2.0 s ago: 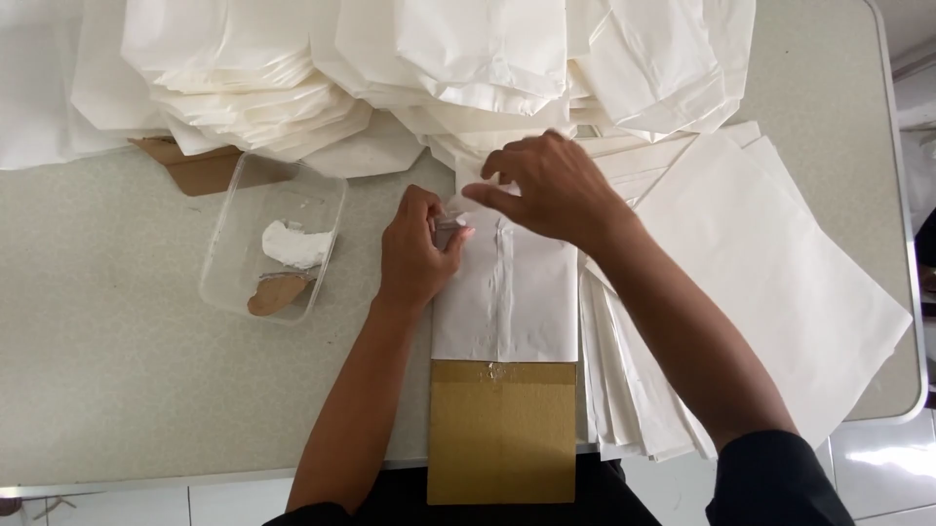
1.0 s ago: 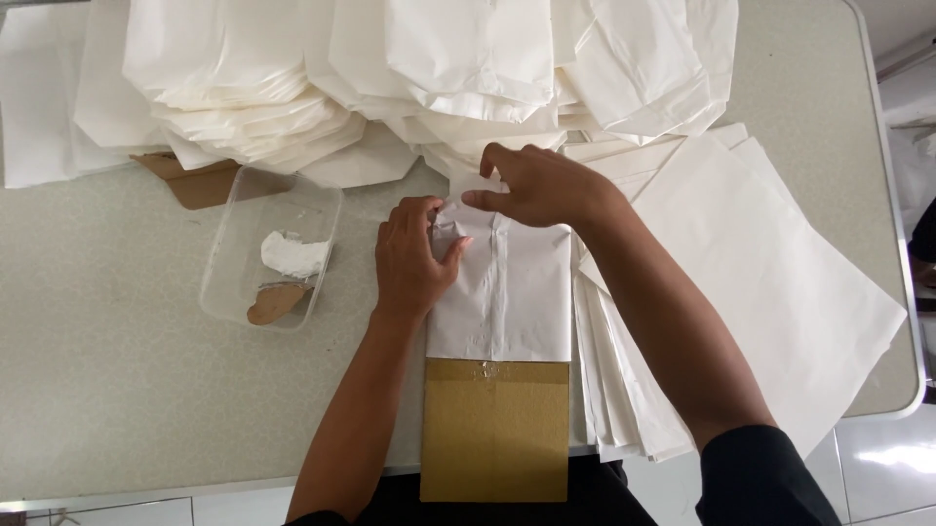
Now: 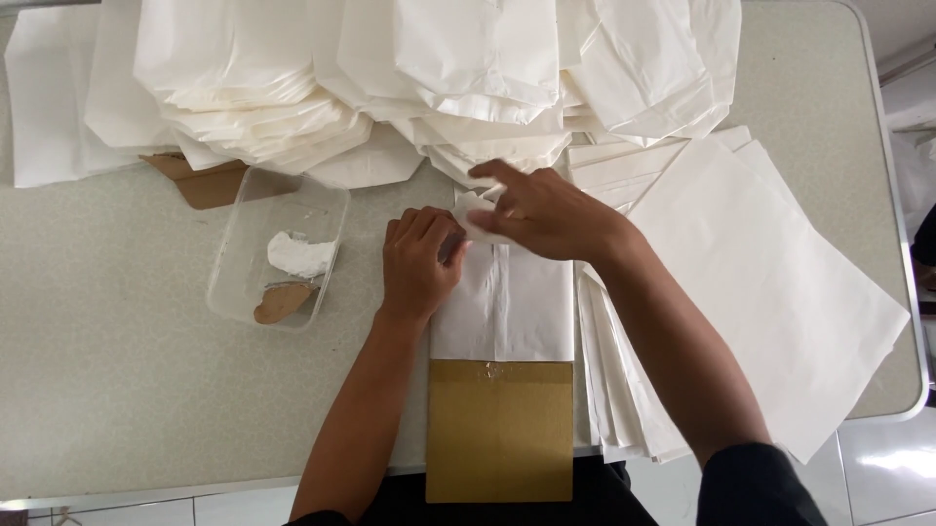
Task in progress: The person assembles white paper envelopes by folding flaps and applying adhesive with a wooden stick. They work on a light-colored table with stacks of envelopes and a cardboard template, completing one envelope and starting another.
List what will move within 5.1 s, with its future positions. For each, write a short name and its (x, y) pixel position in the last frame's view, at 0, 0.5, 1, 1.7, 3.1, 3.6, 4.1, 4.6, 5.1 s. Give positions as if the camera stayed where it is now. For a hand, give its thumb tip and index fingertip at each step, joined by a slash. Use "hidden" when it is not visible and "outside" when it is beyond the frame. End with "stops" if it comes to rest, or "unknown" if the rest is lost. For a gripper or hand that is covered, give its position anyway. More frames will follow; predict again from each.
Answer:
brown glue spreader: (282, 302) (282, 302) (282, 302) (282, 302) (282, 302) (282, 302) (282, 302) (262, 290) (267, 250)
left hand: (463, 239)/(458, 236) (464, 263)/(462, 260) (486, 260)/(481, 233) (492, 267)/(472, 232) (497, 263)/(506, 213) (503, 276)/(521, 212) (507, 283)/(515, 225) stops
right hand: (471, 215)/(473, 182) (534, 242)/(528, 223) (519, 245)/(509, 207) (503, 209)/(505, 206) (519, 258)/(524, 223) (511, 303)/(517, 205) (329, 302)/(316, 296) (298, 274)/(297, 281) (290, 240)/(288, 241)

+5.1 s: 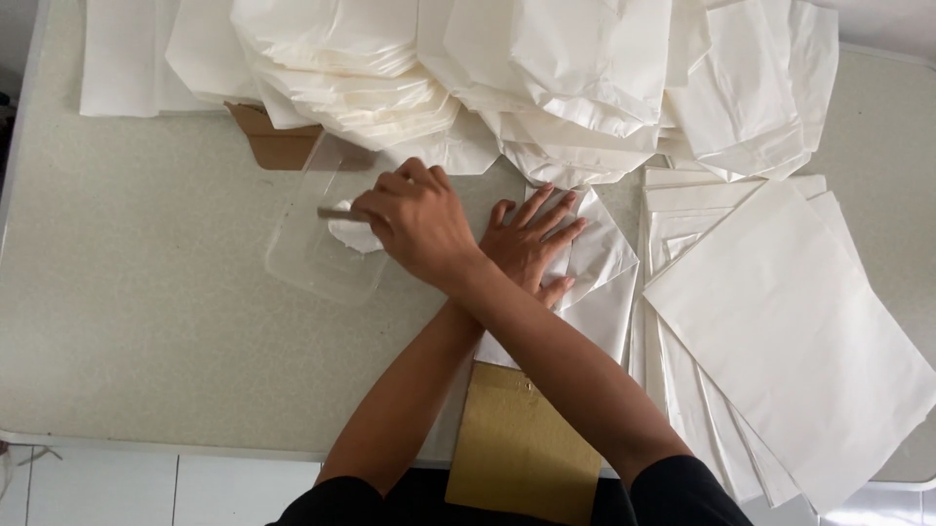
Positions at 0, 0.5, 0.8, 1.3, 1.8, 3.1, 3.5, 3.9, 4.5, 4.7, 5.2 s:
brown glue spreader: (344, 215) (498, 217) (618, 251) (591, 280) (586, 289) (493, 239) (347, 297) (372, 301) stops
left hand: (565, 283)/(584, 225) (555, 267)/(573, 233) (550, 277)/(572, 234) (544, 277)/(572, 234) (553, 270)/(572, 233) (555, 249)/(519, 252) (549, 259)/(554, 248) (533, 224)/(546, 211) (573, 208)/(582, 191) (560, 211)/(569, 209) (527, 246)/(558, 246)
right hand: (368, 209)/(366, 210) (495, 237)/(495, 224) (619, 259)/(641, 256) (600, 282)/(575, 263) (575, 305)/(567, 287) (503, 248)/(524, 219) (339, 323)/(350, 308) (603, 218)/(599, 224) (610, 221)/(622, 189) (613, 225)/(611, 212) (608, 248)/(584, 247)

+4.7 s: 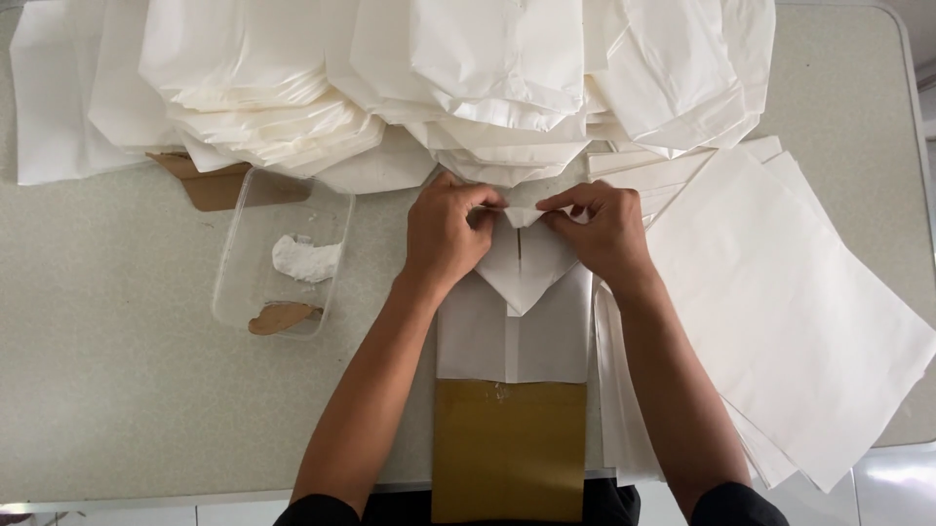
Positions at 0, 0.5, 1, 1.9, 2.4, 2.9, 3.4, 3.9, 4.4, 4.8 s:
white paper envelope: (513, 295) (509, 298) (511, 305) stops
left hand: (490, 209)/(498, 206) (464, 249)/(497, 244) (482, 307)/(512, 261) (502, 284)/(513, 271) (507, 268)/(499, 268) (507, 265)/(503, 263) (498, 270)/(502, 261) (502, 276)/(510, 264) stops
right hand: (548, 216)/(543, 203) (547, 239)/(523, 241) (529, 304)/(514, 251) (531, 289)/(522, 264) (526, 272)/(527, 267) (520, 268)/(516, 264) (525, 273)/(513, 253) (531, 271)/(519, 239) (537, 272)/(511, 247) (540, 265)/(515, 241)

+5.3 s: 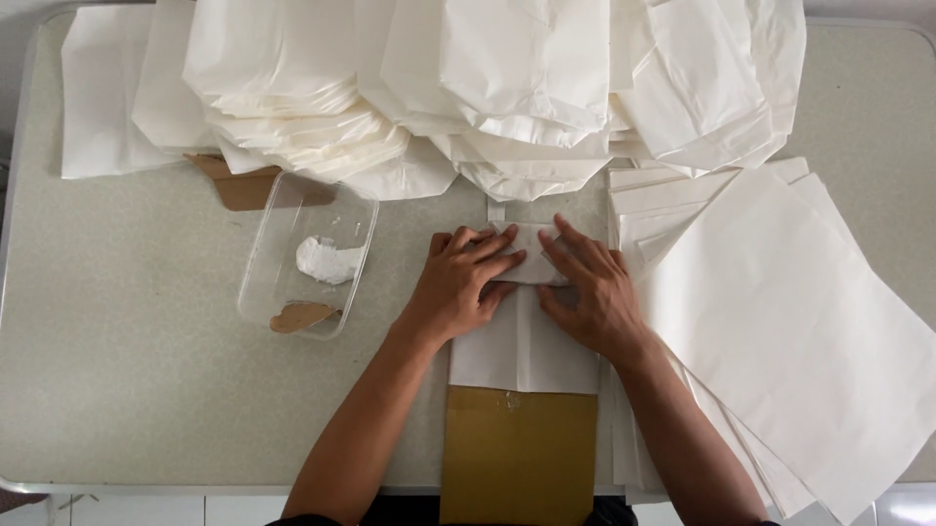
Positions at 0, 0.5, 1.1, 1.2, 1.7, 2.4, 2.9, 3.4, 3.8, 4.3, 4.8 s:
white paper envelope: (524, 307) (523, 293) (522, 296) (520, 296) (521, 299) (493, 246) (479, 254) (487, 259) (439, 214) (463, 208) (530, 342)
tan cardboard template: (521, 400) (521, 400) (521, 400) (521, 400) (519, 403) (556, 366) (539, 362) (543, 366) (540, 362) (543, 358) (609, 412)
left hand: (514, 284)/(526, 255) (514, 241)/(518, 239) (510, 223)/(496, 211) (509, 222)/(495, 211) (522, 213)/(517, 228) (440, 157)/(438, 167) (406, 158)/(411, 170) (415, 161)/(422, 182) (341, 119)/(351, 142) (327, 131)/(334, 152) (540, 243)/(526, 262)
right hand: (542, 287)/(538, 234) (541, 236)/(534, 236) (530, 237)/(546, 209) (530, 243)/(549, 210) (533, 218)/(541, 236) (568, 307)/(619, 242) (578, 340)/(596, 286) (579, 348)/(592, 297) (597, 376)/(599, 331) (608, 329)/(601, 308) (548, 262)/(544, 262)

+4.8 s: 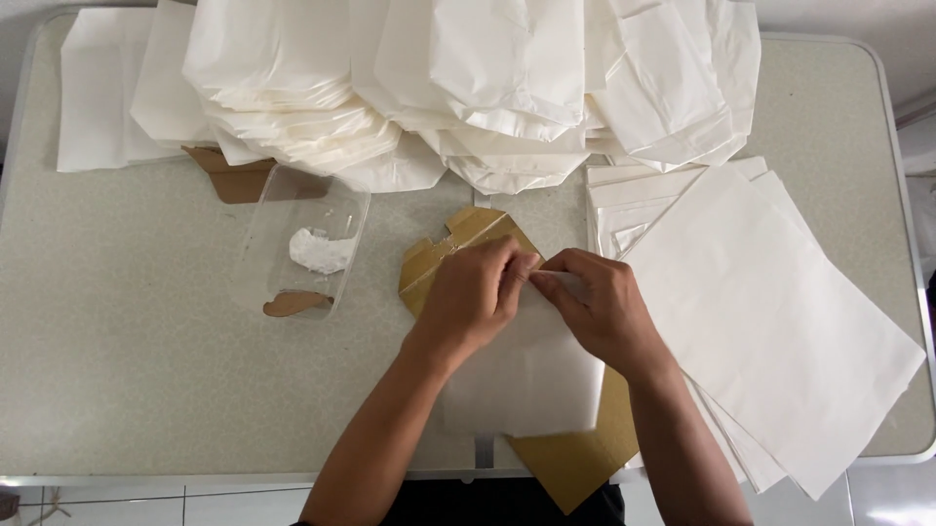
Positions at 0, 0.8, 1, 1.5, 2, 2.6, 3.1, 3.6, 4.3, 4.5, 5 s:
white paper envelope: (524, 355) (529, 355) (507, 367) (498, 374) (498, 385) (496, 388) (496, 354) (482, 286) (502, 316) (475, 289) (412, 288)
left hand: (532, 259)/(518, 278) (515, 274)/(506, 278) (516, 272)/(510, 277) (517, 282)/(511, 287) (505, 317)/(493, 302) (476, 306)/(457, 306) (482, 278)/(467, 284) (493, 181)/(526, 202) (510, 215)/(517, 200) (508, 215)/(512, 203) (523, 218)/(528, 190)
right hand: (540, 277)/(535, 277) (543, 269)/(536, 270) (535, 280)/(528, 283) (524, 310)/(525, 307) (528, 329)/(534, 317) (550, 297)/(544, 313) (538, 284)/(528, 271) (543, 207)/(542, 210) (523, 208)/(523, 215) (538, 201)/(535, 211) (514, 242)/(499, 237)

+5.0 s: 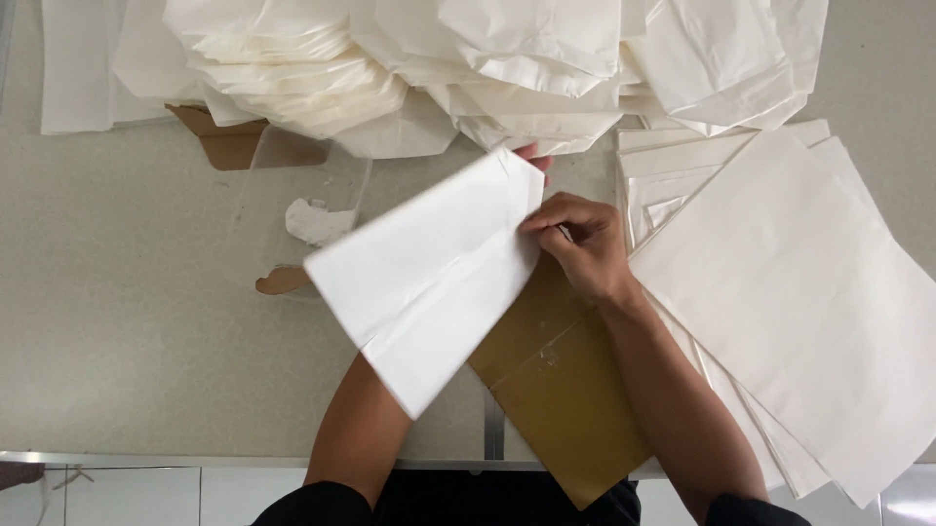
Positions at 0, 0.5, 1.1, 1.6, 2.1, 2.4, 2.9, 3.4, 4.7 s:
white paper envelope: (431, 278) (534, 52) outside outside outside outside stops
flat white paper sheet: (804, 304) (804, 304) (804, 304) (804, 304) (804, 304) (804, 304) (804, 304) (810, 303) (585, 328)
left hand: (552, 205)/(558, 174) (523, 204)/(531, 163) (524, 195)/(529, 157) (482, 51)/(493, 82) (463, 60)/(471, 86) (467, 60)/(451, 105) (608, 166)/(605, 200) (648, 216)/(634, 240) (543, 236)/(546, 220)
right hand: (542, 231)/(526, 226) (601, 139)/(619, 106) (549, 60)/(550, 31) (514, 85)/(521, 66) (581, 27)/(609, 2) outside (628, 163)/(663, 114) (645, 276)/(651, 270) (567, 276)/(563, 288)

